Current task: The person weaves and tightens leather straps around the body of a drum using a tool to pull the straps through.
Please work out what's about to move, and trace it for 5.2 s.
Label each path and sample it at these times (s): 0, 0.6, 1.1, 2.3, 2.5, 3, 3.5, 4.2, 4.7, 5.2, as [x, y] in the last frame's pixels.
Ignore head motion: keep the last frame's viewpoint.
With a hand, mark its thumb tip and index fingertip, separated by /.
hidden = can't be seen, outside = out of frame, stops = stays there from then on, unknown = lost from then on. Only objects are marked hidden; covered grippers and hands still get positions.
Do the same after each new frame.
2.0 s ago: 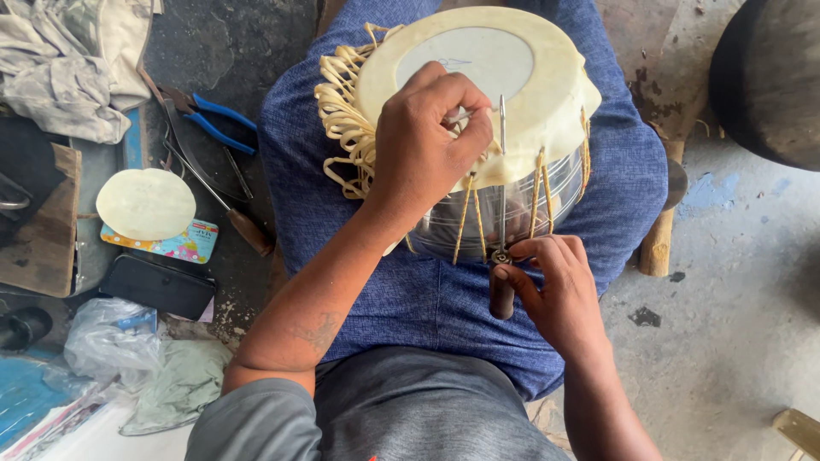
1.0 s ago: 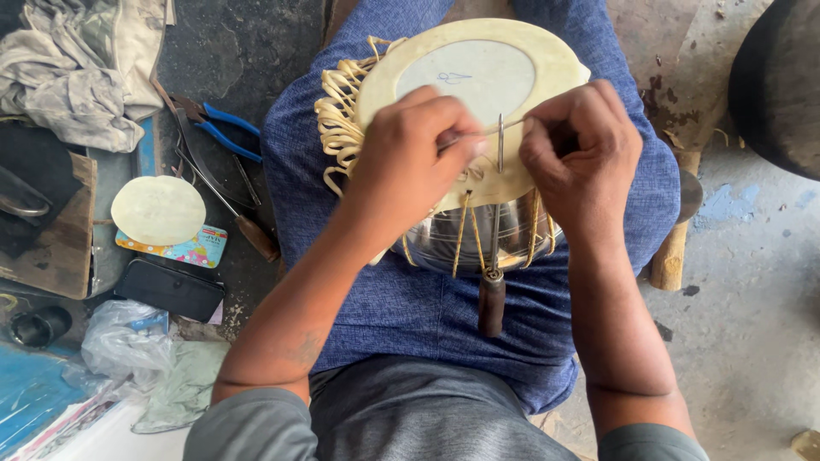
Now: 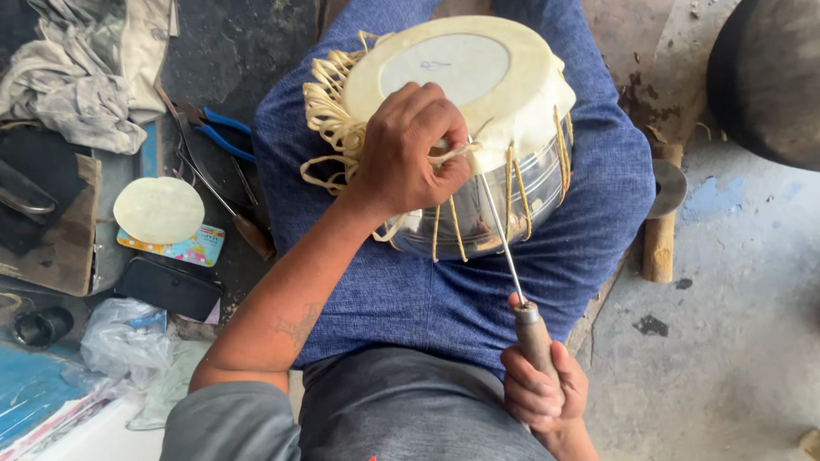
metal drum with hide head: [459, 125] [456, 129] [446, 120] [433, 118] [446, 114] [440, 126] [450, 122] [457, 149] [433, 137] [478, 151]
wooden-handled lacing awl: [527, 311] [523, 323] [511, 293] [625, 294] [611, 288] hidden hidden hidden hidden hidden
bunch of leather straps: [336, 131] [336, 138] [326, 127] [317, 110] [331, 145] [323, 159] [328, 161] [355, 213] [376, 235] [435, 257]
left hand: [455, 151]/[447, 144] [462, 154]/[452, 150] [466, 134]/[468, 122] [456, 130]/[432, 139] [463, 216]/[441, 220] [455, 229]/[439, 234] [468, 227]/[452, 234] [473, 278]/[468, 269] [354, 226]/[318, 167] [451, 346]/[444, 305]
right hand: [545, 354]/[515, 302] [540, 374]/[518, 314] [519, 327]/[507, 278] [609, 315]/[634, 301] [602, 305]/[624, 287] unknown

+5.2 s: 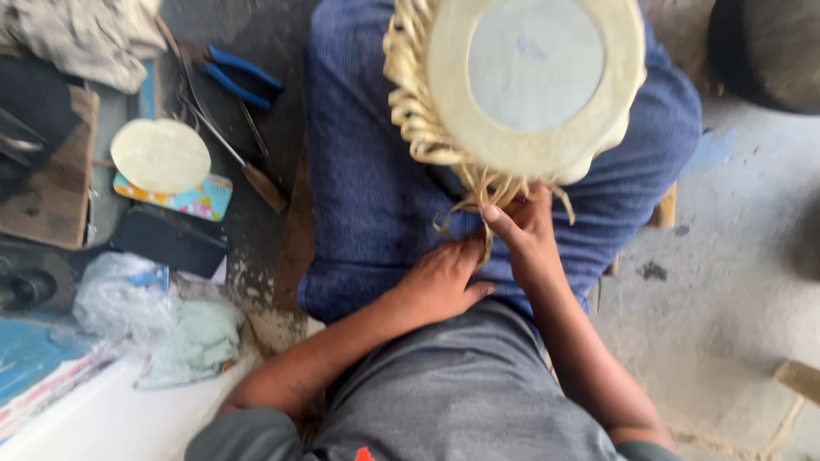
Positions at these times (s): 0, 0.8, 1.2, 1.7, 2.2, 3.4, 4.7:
metal drum with hide head: [532, 70] [529, 27] [508, 37] [511, 36] [522, 66] [473, 53] [508, 42]
bunch of leather straps: [477, 192] [481, 167] [484, 201] [489, 188] [498, 199] [454, 176] [460, 201]
left hand: [494, 282]/[484, 242] [530, 176]/[541, 200] [543, 205]/[557, 209] [537, 198]/[542, 210] [520, 234]/[515, 238] [417, 159]/[412, 158] [415, 263]/[403, 262]
right hand: [491, 210]/[493, 180] [752, 89]/[775, 42] unknown

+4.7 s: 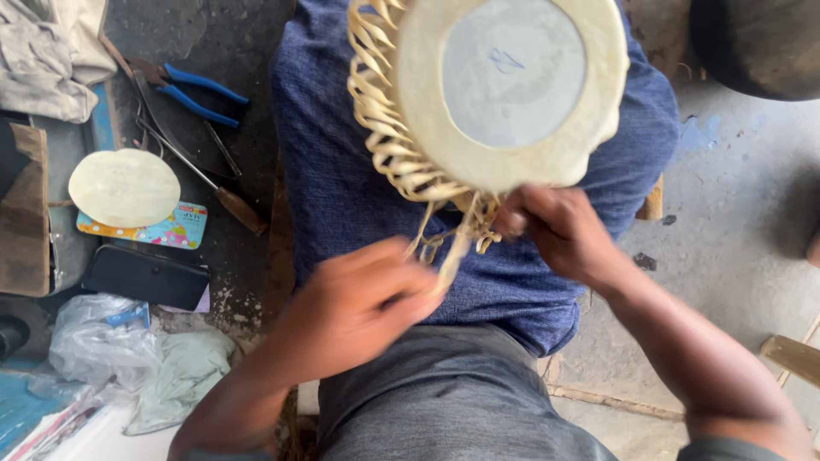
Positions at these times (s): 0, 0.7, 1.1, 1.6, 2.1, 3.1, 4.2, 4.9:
bunch of leather straps: [461, 224] [503, 226] [475, 213] [489, 222] [484, 223] [463, 236] [478, 239] [464, 240]
left hand: [425, 288]/[414, 287] [479, 194]/[467, 198] [411, 221]/[396, 207] [478, 214]/[474, 208] [448, 232]/[449, 217] [453, 239]/[463, 234] [451, 236]/[467, 226] [412, 382]/[417, 348]
right hand: [519, 231]/[518, 232] [617, 422]/[651, 409] [627, 326]/[634, 296] [503, 285]/[532, 227] [531, 308]/[548, 281] [488, 246]/[505, 228] [533, 222]/[521, 237] [584, 248]/[584, 221]

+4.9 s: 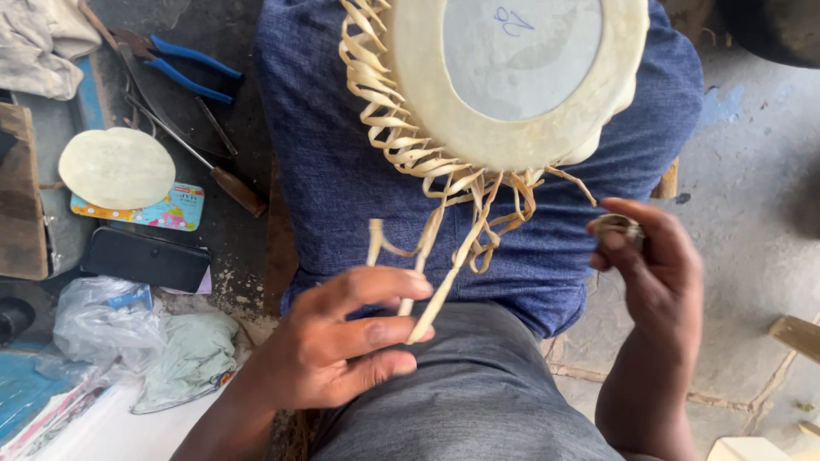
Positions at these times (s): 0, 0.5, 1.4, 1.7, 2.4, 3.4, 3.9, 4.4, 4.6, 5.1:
metal drum with hide head: [515, 61] [520, 65] [509, 64] [497, 70] [508, 71] [508, 71] [510, 72] [493, 70] [501, 68] [509, 74]
bunch of leather straps: [474, 224] [449, 223] [525, 204] [509, 217] [477, 196] [469, 204] [463, 214] [525, 219] [531, 217] [479, 185]
left hand: [416, 377]/[421, 342] [398, 276]/[376, 264] [489, 174]/[483, 180] [486, 173]/[474, 181] [468, 219]/[470, 200] [439, 265]/[447, 263] [463, 306]/[461, 304] [490, 187]/[483, 189] [502, 186]/[491, 174] [464, 207]/[472, 200]
right hand: [604, 233]/[605, 202] [521, 193]/[497, 159] [721, 373]/[695, 373] [612, 383]/[601, 392] [553, 217]/[551, 207] [638, 262]/[660, 243] [514, 204]/[521, 156] [637, 313]/[625, 337] [675, 383]/[643, 398] [544, 301]/[533, 295]

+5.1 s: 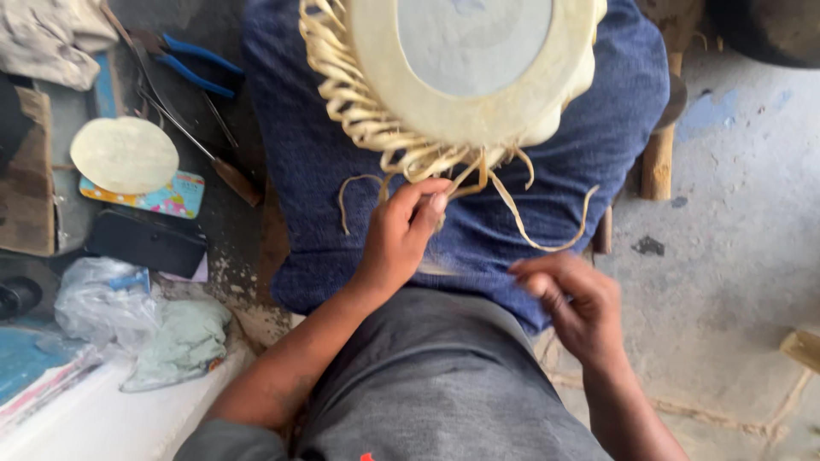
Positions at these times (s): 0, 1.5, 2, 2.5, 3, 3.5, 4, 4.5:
metal drum with hide head: [468, 54] [468, 54] [468, 54] [472, 49] [458, 64] [458, 64] [457, 76] [458, 60]
bunch of leather straps: [461, 177] [466, 204] [465, 197] [514, 190] [449, 185] [466, 215] [492, 240] [444, 126]
left hand: [446, 198]/[455, 192] [465, 306]/[464, 299] [485, 287]/[471, 283] [466, 184]/[462, 173] [470, 207]/[462, 189] [480, 285]/[472, 283] [480, 223]/[492, 190] [454, 22]/[459, 13]
right hand: [518, 289]/[510, 285] [614, 246]/[625, 225] [531, 160]/[524, 158] [631, 272]/[637, 254] [444, 242]/[456, 228] [669, 217]/[651, 217] [497, 268]/[475, 269] [629, 245]/[631, 241]

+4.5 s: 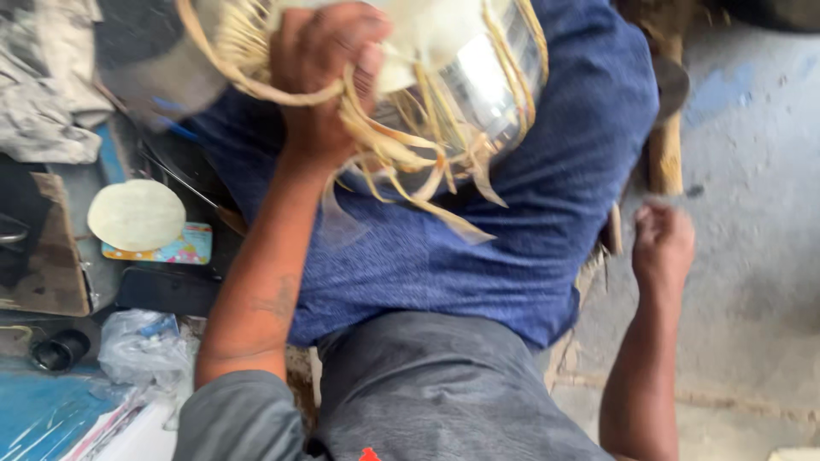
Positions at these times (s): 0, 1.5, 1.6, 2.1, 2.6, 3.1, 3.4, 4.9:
metal drum with hide head: [410, 70] [416, 50] [416, 42] [412, 26] [405, 64] stops
wooden-handled lacing awl: [614, 227] [510, 180] [500, 163] [461, 156] [454, 129] stops
bunch of leather straps: [391, 147] [339, 82] [341, 76] [382, 117] [423, 196] [435, 192] [509, 264] [434, 203]
left hand: [377, 45]/[383, 34] outside outside [413, 49]/[402, 33] [474, 283]/[476, 264] [455, 296]/[469, 273] [498, 255]/[483, 244] [443, 100]/[436, 97]
right hand: [628, 223]/[630, 219] [548, 230]/[537, 190] [536, 216]/[525, 177] [502, 198]/[461, 181] [515, 237]/[509, 209] [478, 244]/[476, 235] [650, 313]/[653, 301] [460, 101]/[469, 80]

